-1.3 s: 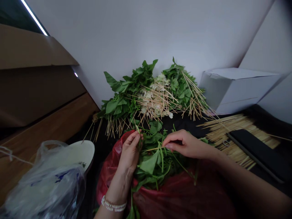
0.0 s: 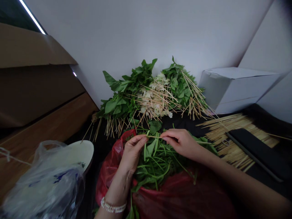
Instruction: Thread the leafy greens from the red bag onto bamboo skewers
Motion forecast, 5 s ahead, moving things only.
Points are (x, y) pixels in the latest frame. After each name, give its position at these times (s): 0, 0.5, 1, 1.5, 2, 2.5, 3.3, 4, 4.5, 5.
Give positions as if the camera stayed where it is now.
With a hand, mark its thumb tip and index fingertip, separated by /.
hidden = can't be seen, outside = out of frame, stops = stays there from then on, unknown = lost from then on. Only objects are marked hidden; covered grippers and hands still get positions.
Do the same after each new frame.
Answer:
bamboo skewer with leafy greens: (157, 137) (157, 139) (169, 116) (168, 118) (161, 131) (154, 137) (155, 135) stops
leafy green sprig: (146, 141) (152, 145) hidden hidden hidden hidden hidden hidden hidden hidden
leafy green sprig: hidden hidden (148, 142) (149, 131) (158, 139) (149, 132) (144, 138) (143, 139) (142, 141) (143, 141)
left hand: (148, 139)/(146, 137) (152, 141)/(151, 139) (151, 147)/(150, 139) (145, 137)/(143, 136) (156, 147)/(157, 145) (153, 143)/(148, 131) (146, 137)/(145, 133) (143, 136)/(142, 134) stops
right hand: (164, 138)/(159, 140) (164, 137)/(159, 139) (177, 120)/(173, 117) (177, 123)/(172, 126) (163, 140)/(162, 139) (159, 147)/(155, 142) (167, 136)/(160, 135) stops

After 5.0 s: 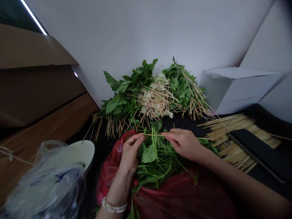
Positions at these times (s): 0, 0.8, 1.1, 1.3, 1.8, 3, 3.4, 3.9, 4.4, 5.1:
bamboo skewer with leafy greens: (156, 136) (175, 113) (174, 112) (173, 112) (174, 111) (158, 138) (157, 135) (157, 135) (157, 136) (170, 113)
leafy green sprig: hidden hidden hidden hidden (145, 133) (146, 145) (146, 143) (147, 143) (148, 144) hidden
left hand: (146, 136)/(143, 135) (153, 142)/(152, 135) (155, 144)/(154, 137) (156, 143)/(156, 140) (143, 136)/(139, 133) (145, 136)/(143, 132) (144, 135)/(143, 131) (146, 136)/(144, 133) (148, 137)/(146, 135) (155, 148)/(162, 147)
right hand: (168, 137)/(161, 137) (182, 117)/(177, 117) (182, 116)/(178, 115) (181, 117)/(177, 116) (182, 116)/(178, 116) (170, 138)/(162, 138) (169, 137)/(161, 136) (169, 137)/(161, 136) (168, 138)/(160, 137) (180, 118)/(175, 117)

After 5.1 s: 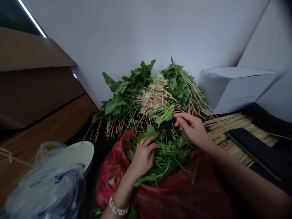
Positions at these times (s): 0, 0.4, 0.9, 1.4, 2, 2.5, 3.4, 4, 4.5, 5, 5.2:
bamboo skewer with leafy greens: (168, 113) (165, 118) (166, 116) (168, 120) (156, 136) (155, 136) (154, 136) (153, 138) (170, 117) (174, 113) (173, 113)
leafy green sprig: hidden hidden (151, 138) (142, 140) (143, 149) (143, 149) (143, 150) (145, 151) hidden hidden hidden
left hand: (153, 148)/(161, 147) (155, 148)/(161, 142) (148, 140)/(152, 138) (144, 138)/(135, 126) (143, 135)/(142, 131) (145, 137)/(143, 132) (143, 137)/(140, 131) (146, 138)/(142, 131) (139, 134)/(138, 131) (137, 143)/(141, 135) (143, 145)/(145, 141)
right hand: (178, 118)/(173, 117) (175, 122)/(170, 120) (176, 120)/(172, 120) (176, 122)/(170, 124) (167, 136)/(160, 136) (166, 137)/(159, 136) (166, 138)/(160, 137) (165, 140)/(158, 140) (180, 119)/(175, 118) (184, 116)/(178, 115) (182, 117)/(176, 116)

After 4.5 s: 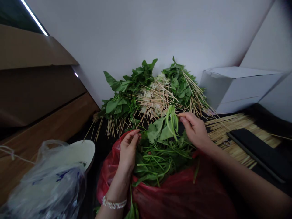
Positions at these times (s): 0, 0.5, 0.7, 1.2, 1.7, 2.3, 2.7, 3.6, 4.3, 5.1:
bamboo skewer with leafy greens: (172, 117) (177, 112) (176, 112) (177, 112) (178, 113) (158, 133) (156, 135) (155, 136) (155, 137) (145, 132)
leafy green sprig: hidden hidden (142, 139) (140, 137) (147, 149) (146, 147) (144, 149) (144, 150) (144, 150) hidden
left hand: (140, 134)/(138, 131) (137, 143)/(142, 134) (144, 144)/(146, 141) (138, 133)/(136, 132) (136, 131)/(145, 131) (144, 136)/(141, 135) (143, 136)/(141, 132) (145, 136)/(142, 132) (145, 137)/(143, 136) (144, 135)/(143, 134)
right hand: (182, 118)/(176, 118) (185, 115)/(179, 115) (184, 116)/(178, 116) (184, 116)/(178, 116) (183, 118)/(177, 117) (169, 133)/(163, 133) (168, 136)/(161, 135) (171, 138)/(162, 135) (169, 139)/(161, 136) (172, 130)/(166, 129)

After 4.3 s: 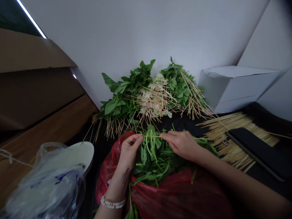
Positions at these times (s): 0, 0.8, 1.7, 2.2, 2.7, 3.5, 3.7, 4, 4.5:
bamboo skewer with leafy greens: (153, 137) (144, 133) (160, 49) (153, 72) stops
bamboo skewer: hidden hidden hidden hidden hidden hidden hidden (213, 118) (203, 127)
left hand: (144, 137)/(142, 137) (143, 136)/(142, 135) (139, 134)/(141, 130) (140, 134)/(143, 132) (142, 134)/(145, 132) (144, 135)/(145, 133) stops
right hand: (168, 139)/(160, 137) (170, 131)/(165, 129) (176, 81)/(171, 79) (167, 91)/(167, 90) (201, 117)/(199, 120) (211, 120)/(204, 117) (207, 120)/(204, 117) (209, 121)/(209, 120) (207, 124)/(205, 127)

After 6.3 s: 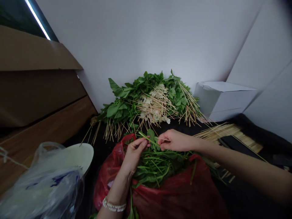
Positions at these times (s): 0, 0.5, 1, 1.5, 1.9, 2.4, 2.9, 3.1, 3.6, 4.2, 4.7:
bamboo skewer: (183, 139) (173, 144) (177, 140) (177, 141) (176, 141) (177, 144) (183, 134) (183, 135) (183, 136) (182, 135) (180, 135)
thick green stem: (148, 139) (143, 144) (147, 145) (147, 145) (147, 145) (150, 150) (173, 145) (172, 147) (166, 145) (166, 143) (169, 131)
thin green stem: hidden hidden hidden hidden hidden hidden hidden hidden hidden (153, 142) (152, 136)
left hand: (149, 141)/(149, 138) (144, 138)/(144, 138) (149, 141)/(147, 136) (150, 142)/(148, 137) (150, 142)/(148, 137) (154, 145)/(153, 142) (153, 147)/(156, 146) (154, 153)/(156, 150) (154, 155)/(158, 155) (151, 143)/(149, 140) (148, 141)/(146, 136)
right hand: (163, 147)/(161, 150) (162, 143)/(157, 143) (172, 140)/(161, 136) (172, 141)/(161, 136) (171, 141)/(162, 136) (169, 144)/(162, 140) (177, 134)/(169, 133) (176, 134)/(169, 133) (173, 135)/(168, 135) (173, 135)/(169, 135) (175, 136)/(168, 132)

